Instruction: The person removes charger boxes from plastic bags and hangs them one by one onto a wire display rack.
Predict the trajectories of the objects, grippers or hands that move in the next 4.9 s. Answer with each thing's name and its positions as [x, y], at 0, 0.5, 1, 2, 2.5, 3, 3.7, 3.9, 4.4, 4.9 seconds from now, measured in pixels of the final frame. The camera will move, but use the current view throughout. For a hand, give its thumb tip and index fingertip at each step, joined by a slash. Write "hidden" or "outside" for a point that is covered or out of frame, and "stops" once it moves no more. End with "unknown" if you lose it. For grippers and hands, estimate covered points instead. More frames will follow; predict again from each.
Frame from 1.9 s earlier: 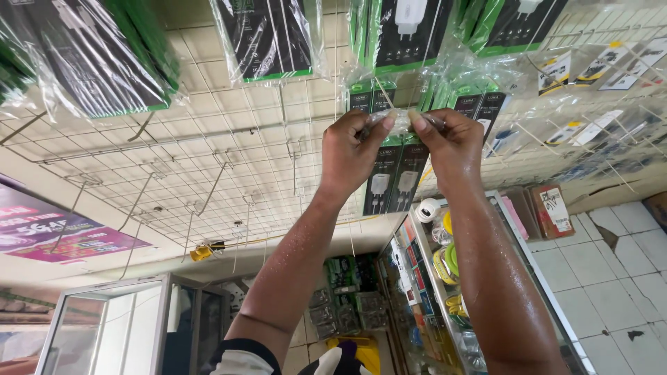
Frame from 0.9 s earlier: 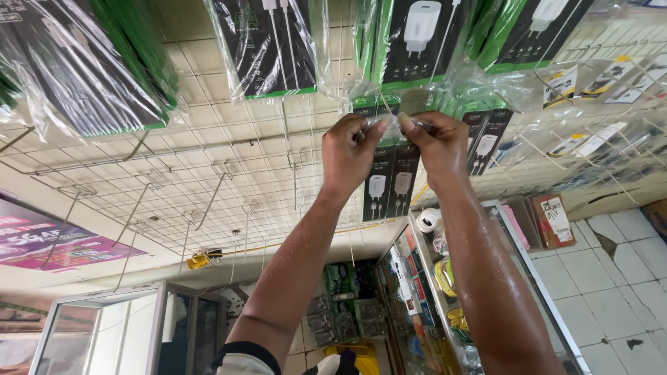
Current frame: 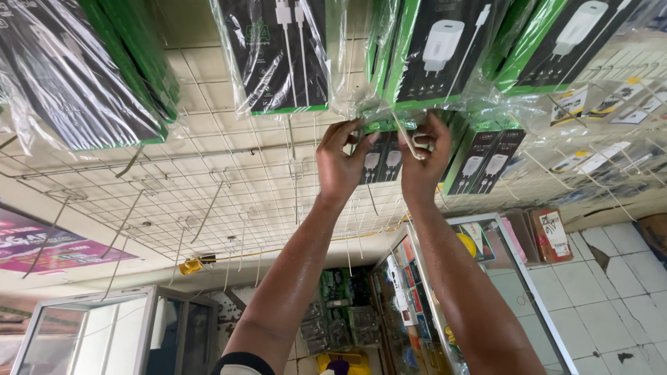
bagged black and green cable boxes: hidden hidden hidden hidden hidden hidden [288, 333] [288, 333] [288, 333] [302, 346]
left hand: [374, 135]/[361, 118] [368, 140]/[355, 121] [356, 182]/[351, 173] [346, 250]/[347, 247] [313, 303]/[315, 296] [279, 339]/[281, 331] [272, 345]/[275, 338] [285, 345]/[286, 337] [299, 342]/[298, 335] [313, 353]/[305, 352]
right hand: [401, 134]/[425, 118] [393, 141]/[411, 126] [378, 178]/[387, 167] [356, 250]/[359, 244] [321, 298]/[324, 295] [287, 334]/[288, 330] [279, 344]/[279, 338] [288, 343]/[289, 337] [308, 336]/[311, 331] [326, 342]/[340, 336]

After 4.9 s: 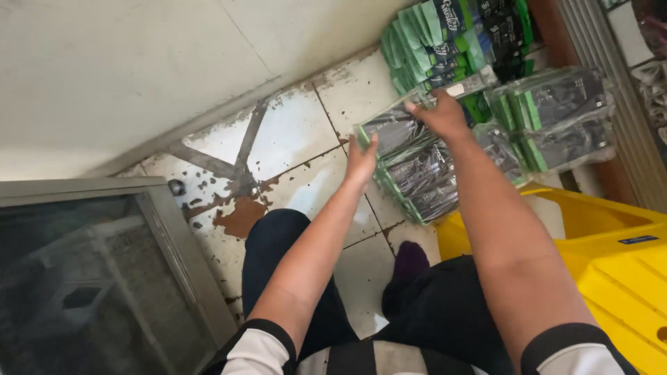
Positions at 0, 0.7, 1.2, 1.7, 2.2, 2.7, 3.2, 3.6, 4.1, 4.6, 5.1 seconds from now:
bagged twin charger box pack: hidden hidden hidden hidden hidden hidden [382, 129] [382, 129] [382, 129] [395, 120] [391, 135]
bagged black and green cable boxes: [396, 127] [386, 137] [393, 138] [396, 145] [396, 150] [383, 133] [352, 98] [340, 105] [348, 99] stops
left hand: [376, 136]/[351, 135] [421, 149]/[383, 137] [421, 147]/[387, 132] [413, 151]/[384, 144] [400, 153]/[391, 153] [382, 135]/[354, 130] [341, 111]/[325, 116] [328, 113]/[324, 117] [347, 121]/[341, 122] [384, 131]/[377, 119] [384, 125]/[374, 112]
right hand: [408, 107]/[435, 91] [419, 114]/[432, 110] [424, 118]/[430, 111] [420, 128]/[430, 115] [413, 134]/[428, 121] [404, 121]/[409, 116] [402, 152]/[406, 141] [405, 161]/[409, 148] [423, 110]/[433, 105] [425, 119]/[432, 113] [415, 113]/[419, 112]

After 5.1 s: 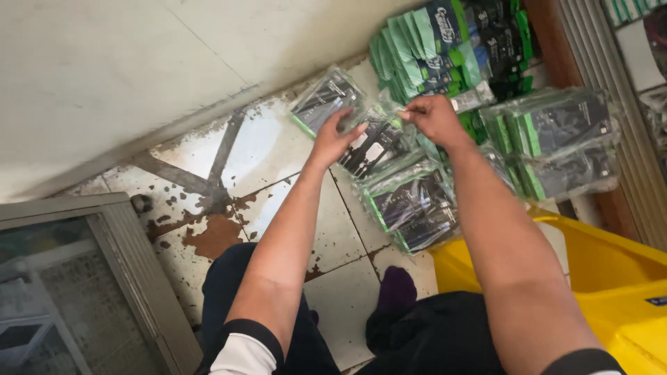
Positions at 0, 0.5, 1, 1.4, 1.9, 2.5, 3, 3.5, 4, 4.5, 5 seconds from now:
bagged twin charger box pack: [372, 144] [347, 125] [324, 121] [315, 135] [287, 143] [283, 149] [266, 153] [273, 203] hidden hidden hidden
left hand: [363, 130]/[349, 114] [346, 101]/[331, 90] [325, 90]/[329, 80] [315, 103]/[323, 98] [302, 101]/[303, 92] [294, 106]/[298, 93] [261, 109]/[264, 99] [287, 148]/[293, 135] unknown
right hand: [401, 116]/[405, 115] [366, 95]/[362, 90] [355, 72]/[351, 47] [369, 50]/[363, 59] [351, 174]/[343, 163] [355, 179]/[341, 167] [324, 82]/[317, 89] [329, 58]/[324, 52] unknown

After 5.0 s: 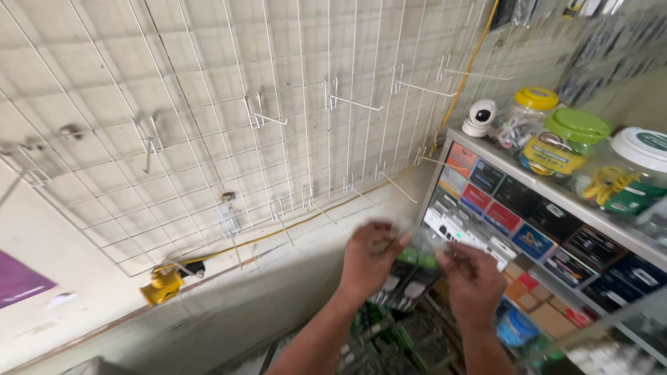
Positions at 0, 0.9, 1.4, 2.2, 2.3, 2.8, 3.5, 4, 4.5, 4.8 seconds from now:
bagged twin charger box pack: [406, 279] [476, 180] [492, 184] [482, 237] [486, 242] [492, 218] outside outside outside outside
left hand: [407, 240]/[398, 238] [547, 49]/[522, 75] [510, 49]/[488, 75] [500, 146]/[484, 143] [505, 147]/[489, 148] [514, 138]/[501, 139] outside unknown
right hand: [444, 257]/[455, 246] [584, 105]/[597, 80] [593, 82]/[592, 83] [549, 140]/[553, 142] [547, 142]/[550, 146] [553, 140]/[550, 139] outside unknown

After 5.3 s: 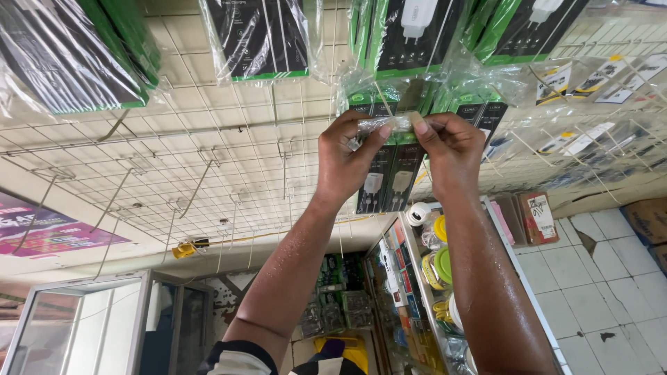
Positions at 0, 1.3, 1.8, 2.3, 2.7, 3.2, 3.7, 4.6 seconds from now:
bagged twin charger box pack: [390, 175] [375, 144] [379, 141] [374, 137] [374, 137] [374, 137] [371, 131] [355, 129]
bunch of green charger packs: [476, 112] [476, 112] [476, 112] [476, 112] [478, 118] [477, 117] [465, 112] [435, 117]
left hand: [387, 128]/[382, 128] [365, 113]/[351, 104] [367, 125]/[346, 105] [352, 143]/[329, 126] [340, 154]/[322, 140] [341, 157]/[325, 144] [378, 154]/[336, 128] [344, 182]/[324, 165]
right hand: [418, 123]/[418, 123] [390, 94]/[394, 93] [382, 129]/[406, 114] [420, 135]/[490, 126] [428, 140]/[502, 104] [431, 142]/[503, 102] [426, 140]/[496, 100] [401, 162]/[442, 147]

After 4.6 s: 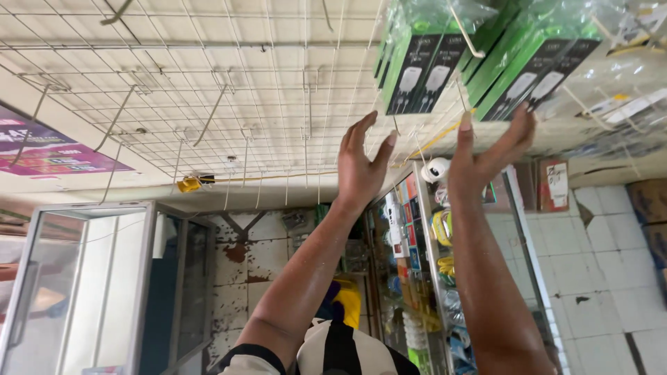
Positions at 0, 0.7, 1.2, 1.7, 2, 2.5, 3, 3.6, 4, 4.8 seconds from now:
left hand: [394, 137]/[371, 112] [374, 203]/[372, 195] [326, 219]/[327, 213] [279, 252]/[280, 248] [274, 258]/[275, 253] [286, 267]/[286, 264] [298, 261]/[299, 257] [307, 250]/[307, 247] [304, 255]/[304, 248] [302, 261]/[300, 254]
right hand: [466, 120]/[526, 109] [382, 201]/[383, 198] [330, 219]/[331, 217] [285, 249]/[286, 245] [281, 257]/[282, 253] [287, 270]/[290, 266] [299, 262]/[301, 259] [312, 252]/[315, 251] stops

